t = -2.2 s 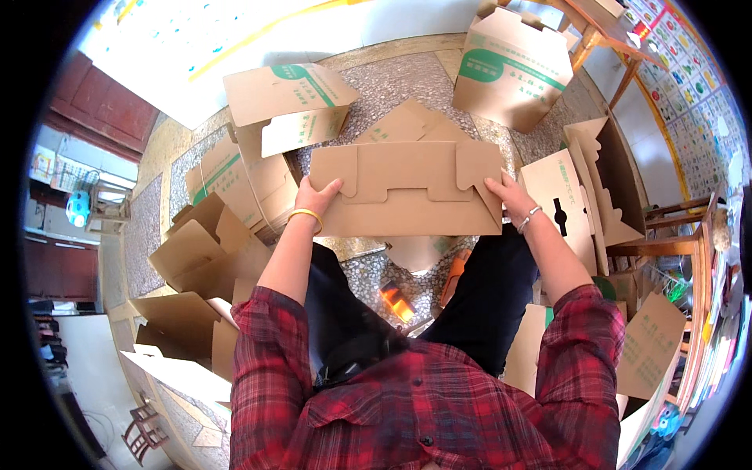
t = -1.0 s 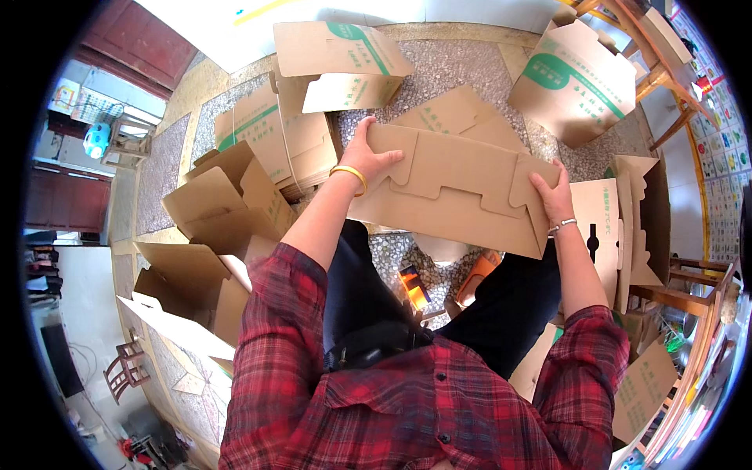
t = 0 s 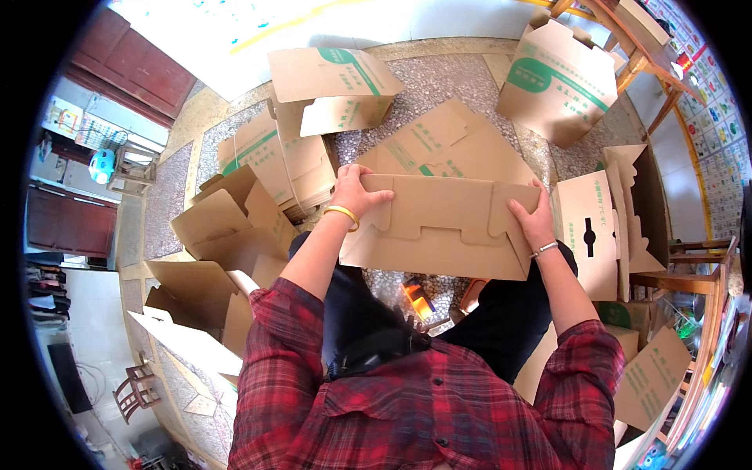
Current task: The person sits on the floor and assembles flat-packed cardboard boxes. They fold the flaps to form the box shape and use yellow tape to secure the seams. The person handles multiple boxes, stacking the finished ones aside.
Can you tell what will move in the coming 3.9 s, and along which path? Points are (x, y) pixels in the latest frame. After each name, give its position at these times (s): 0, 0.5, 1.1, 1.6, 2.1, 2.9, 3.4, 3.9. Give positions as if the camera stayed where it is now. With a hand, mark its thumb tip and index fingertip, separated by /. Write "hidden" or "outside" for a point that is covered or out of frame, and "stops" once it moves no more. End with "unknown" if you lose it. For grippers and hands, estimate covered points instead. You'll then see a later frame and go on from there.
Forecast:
brown cardboard box with green print: (438, 224) (447, 214) (439, 217) (432, 215) (418, 202) (414, 197) (419, 208) (418, 209)
left hand: (388, 197)/(366, 174) (387, 186)/(356, 153) (374, 209)/(363, 203) (351, 221)/(338, 206) (339, 198)/(318, 194) (352, 199)/(332, 187) (354, 207)/(335, 194) (353, 210)/(336, 196)
right hand: (510, 202)/(535, 180) (514, 194)/(535, 177) (513, 211)/(516, 192) (519, 216)/(532, 191) (506, 192)/(520, 172) (489, 184)/(514, 161) (498, 191)/(520, 164) (428, 280)/(425, 260)

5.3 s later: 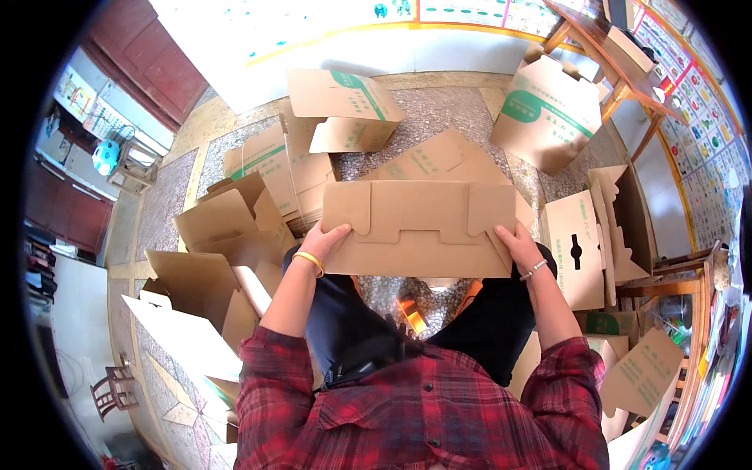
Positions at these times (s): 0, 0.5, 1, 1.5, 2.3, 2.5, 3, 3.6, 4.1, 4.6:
brown cardboard box with green print: (418, 228) (390, 161) (407, 186) (405, 207) (421, 211) (415, 209) (415, 211) (415, 213) (402, 202) (344, 184)
left hand: (349, 223)/(345, 216) (308, 213)/(285, 181) (326, 208)/(305, 186) (339, 207)/(328, 201) (357, 210)/(333, 199) (345, 217)/(323, 200) (358, 232)/(341, 211) (353, 230)/(346, 223) (340, 217)/(331, 210) (274, 175)/(260, 163)
right hand: (497, 226)/(497, 216) (508, 210)/(512, 187) (510, 204)/(512, 185) (494, 202)/(494, 196) (490, 204)/(495, 203) (489, 202)/(494, 199) (496, 203)/(498, 199) (500, 223)/(494, 225) (492, 214)/(488, 214) (427, 213)/(431, 213)

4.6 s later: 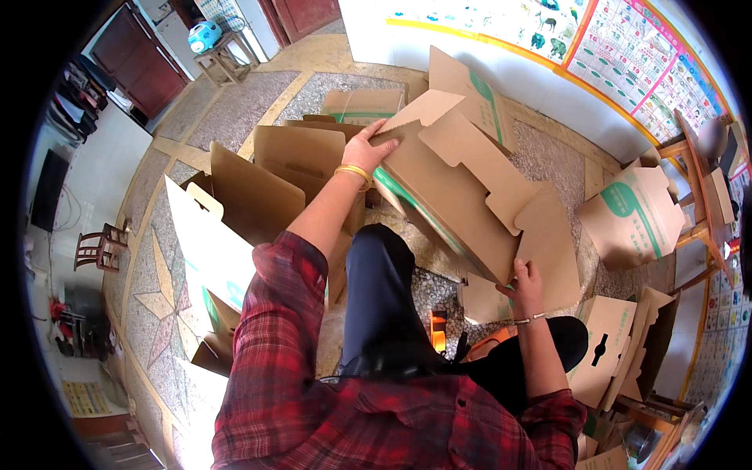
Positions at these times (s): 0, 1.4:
brown cardboard box with green print: (461, 192) (441, 125)
left hand: (395, 144)/(383, 123) (463, 198)/(476, 167)
right hand: (519, 259)/(517, 258) (474, 198)/(473, 202)

